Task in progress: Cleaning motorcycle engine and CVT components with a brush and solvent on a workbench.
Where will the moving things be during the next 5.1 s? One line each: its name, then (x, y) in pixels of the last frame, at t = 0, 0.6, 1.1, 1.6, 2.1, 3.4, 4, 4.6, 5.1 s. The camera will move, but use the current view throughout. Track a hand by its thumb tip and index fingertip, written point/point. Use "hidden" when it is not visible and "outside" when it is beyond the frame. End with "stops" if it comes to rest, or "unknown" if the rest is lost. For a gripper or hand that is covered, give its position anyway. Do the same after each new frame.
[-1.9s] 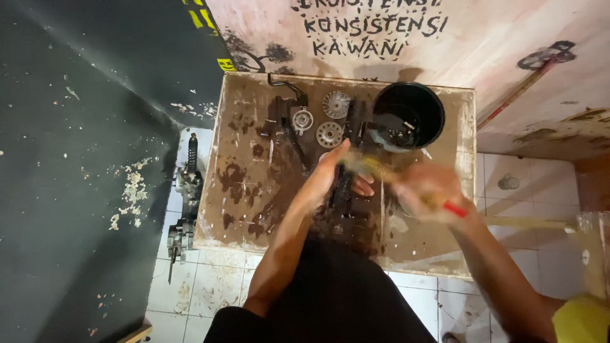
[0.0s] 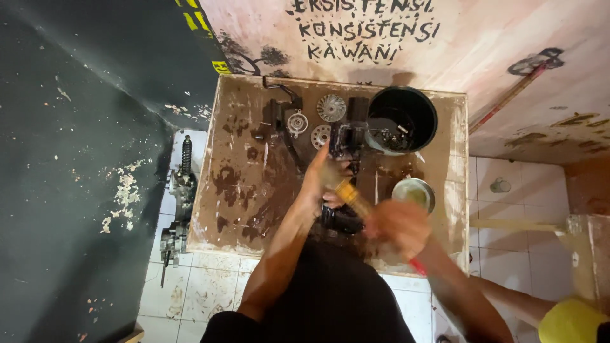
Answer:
yellow paintbrush with red tip: (370, 215) (411, 186) (429, 190) (398, 199) (434, 197) (394, 204) (430, 196) (436, 181) (422, 239)
black metal engine mount bracket: (345, 166) (342, 163) (348, 165) (344, 168) (346, 173) (353, 174) (352, 179) (349, 168) (347, 171)
left hand: (323, 146)/(338, 152) (321, 145)/(340, 175) (330, 154)/(341, 181) (327, 165)/(335, 177) (320, 172)/(331, 186) (328, 176)/(322, 204) (323, 181)/(325, 199) (320, 174)/(325, 194) (322, 167)/(335, 188)
right hand: (356, 235)/(364, 227) (415, 208)/(415, 199) (453, 189)/(450, 192) (407, 204)/(412, 205) (443, 206)/(446, 208) (404, 224)/(411, 224) (436, 210)/(433, 206) (451, 190)/(451, 201) (424, 248)/(424, 236)

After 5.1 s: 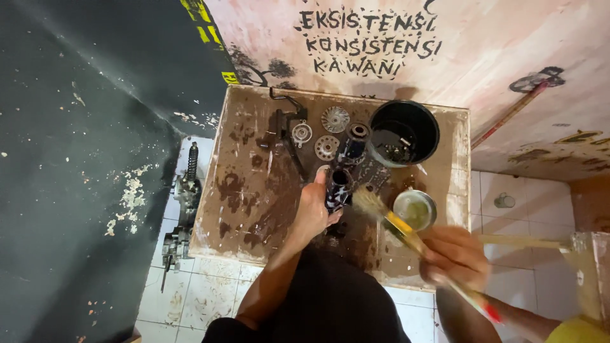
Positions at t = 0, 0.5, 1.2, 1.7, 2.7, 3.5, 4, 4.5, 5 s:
yellow paintbrush with red tip: (419, 248) (415, 228) (426, 207) (412, 236) (445, 230) (404, 198) (380, 226) (392, 229) (413, 187)
left hand: (323, 174)/(335, 195) (311, 168)/(326, 207) (317, 168)/(333, 201) (318, 167)/(330, 199) (331, 166)/(342, 196) (323, 159)/(350, 169) (324, 152)/(357, 168) (331, 151)/(365, 163) (332, 156)/(360, 171)
right hand: (421, 256)/(421, 244) (406, 251)/(408, 237) (425, 211)/(414, 195) (417, 232)/(410, 230) (447, 224)/(455, 216) (398, 199)/(401, 194) (389, 250)/(383, 229) (402, 240)/(393, 214) (406, 200)/(407, 196)

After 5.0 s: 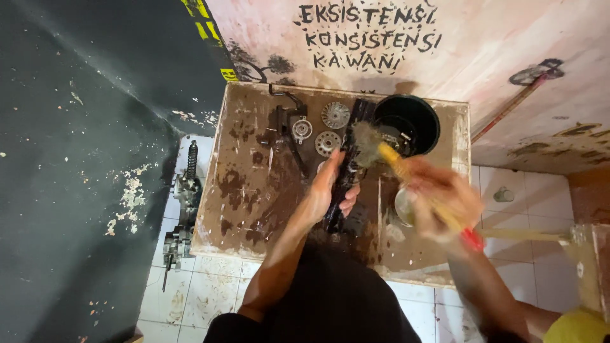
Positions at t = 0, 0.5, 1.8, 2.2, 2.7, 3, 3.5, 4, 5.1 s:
yellow paintbrush with red tip: (414, 183) (431, 209) (421, 218) (391, 267) (426, 231) (423, 255) (438, 187) (427, 167) (433, 222)
black metal engine mount bracket: (349, 168) (362, 175) (351, 191) (343, 191) (346, 204) (336, 190) (329, 194) (333, 192) (336, 184)
left hand: (333, 153)/(360, 168) (365, 202)/(364, 183) (349, 218)/(351, 192) (312, 202)/(322, 205) (308, 201)/(335, 201) (302, 200)/(332, 199) (299, 188)/(338, 182) (283, 204)/(321, 208) (316, 169)/(329, 187)
right hand: (407, 195)/(407, 191) (427, 208)/(429, 203) (420, 233)/(424, 229) (399, 285)/(403, 266) (424, 243)/(430, 240) (429, 256)/(437, 252) (457, 188)/(466, 191) (444, 177)/(444, 175) (495, 237)/(434, 227)

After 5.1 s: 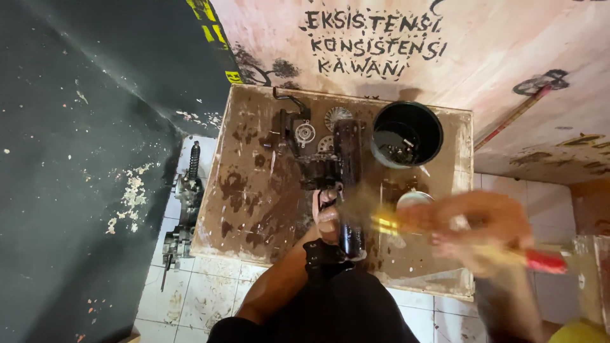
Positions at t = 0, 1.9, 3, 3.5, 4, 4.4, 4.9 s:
yellow paintbrush with red tip: (442, 236) (442, 263) (432, 227) (443, 171) (444, 211) (450, 210) (456, 234)
black metal engine mount bracket: (341, 192) (338, 183) (331, 185) (332, 194) (330, 195) (328, 192) (343, 195)
left hand: (321, 177)/(335, 195) (304, 163)/(317, 185) (296, 182)/(308, 193) (301, 169)/(318, 176) (307, 174)/(319, 186) (313, 190)/(306, 218) (293, 168)/(328, 200)
right hand: (505, 254)/(443, 242) (433, 274)/(433, 266) (432, 234)/(435, 227) (441, 198)/(443, 192) (468, 235)/(448, 219) (446, 227)/(452, 221) (435, 243)/(440, 233)

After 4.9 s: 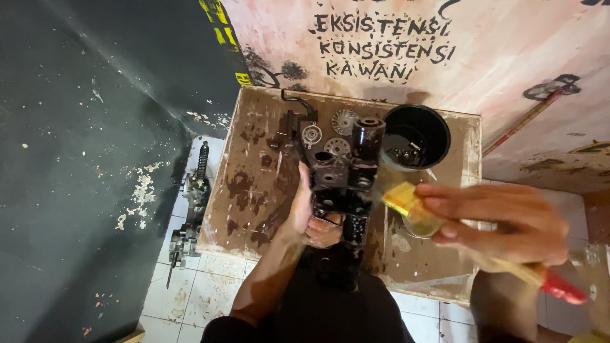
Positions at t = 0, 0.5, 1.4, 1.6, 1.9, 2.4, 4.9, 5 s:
yellow paintbrush with red tip: (459, 232) (419, 256) (450, 205) (409, 222) (443, 206) (406, 228) (455, 225) (427, 259)
black metal engine mount bracket: (347, 194) (359, 177) (363, 188) (365, 169) (361, 183) (350, 160) (357, 168) (359, 175)
left hand: (297, 166)/(332, 199) (314, 175)/(325, 223) (352, 212)/(352, 215) (362, 213)/(358, 200) (369, 217)/(348, 201) (358, 199)/(337, 174) (363, 201)/(355, 183) (357, 207)/(354, 192)
right hand: (439, 242)/(444, 231) (397, 258)/(406, 253) (447, 214)/(454, 200) (409, 227)/(411, 216) (436, 215)/(441, 201) (396, 240)/(397, 229) (412, 254)/(429, 257) (410, 255)/(427, 260)

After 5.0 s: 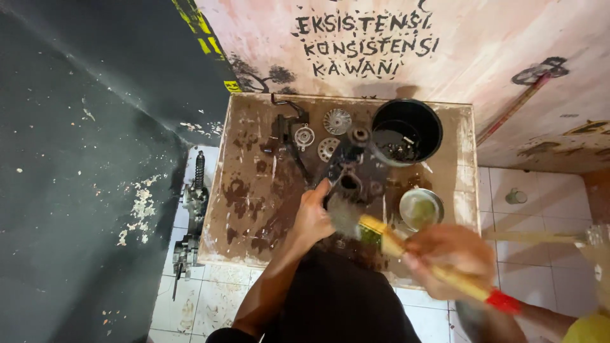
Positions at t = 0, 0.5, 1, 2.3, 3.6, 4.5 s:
yellow paintbrush with red tip: (416, 255) (433, 209) (444, 206) (388, 254) (466, 219) (437, 193)
black metal engine mount bracket: (349, 173) (341, 193) (345, 194) (344, 176) (344, 192) (339, 193)
left hand: (349, 206)/(345, 191) (339, 216)/(336, 201) (341, 216)/(338, 202) (344, 218)/(346, 202) (346, 220)/(342, 207) (342, 217)/(336, 206)
right hand: (398, 252)/(415, 256) (444, 212)/(446, 220) (442, 211)/(444, 215) (389, 263)/(390, 250) (470, 214)/(471, 231) (437, 196)/(445, 208)

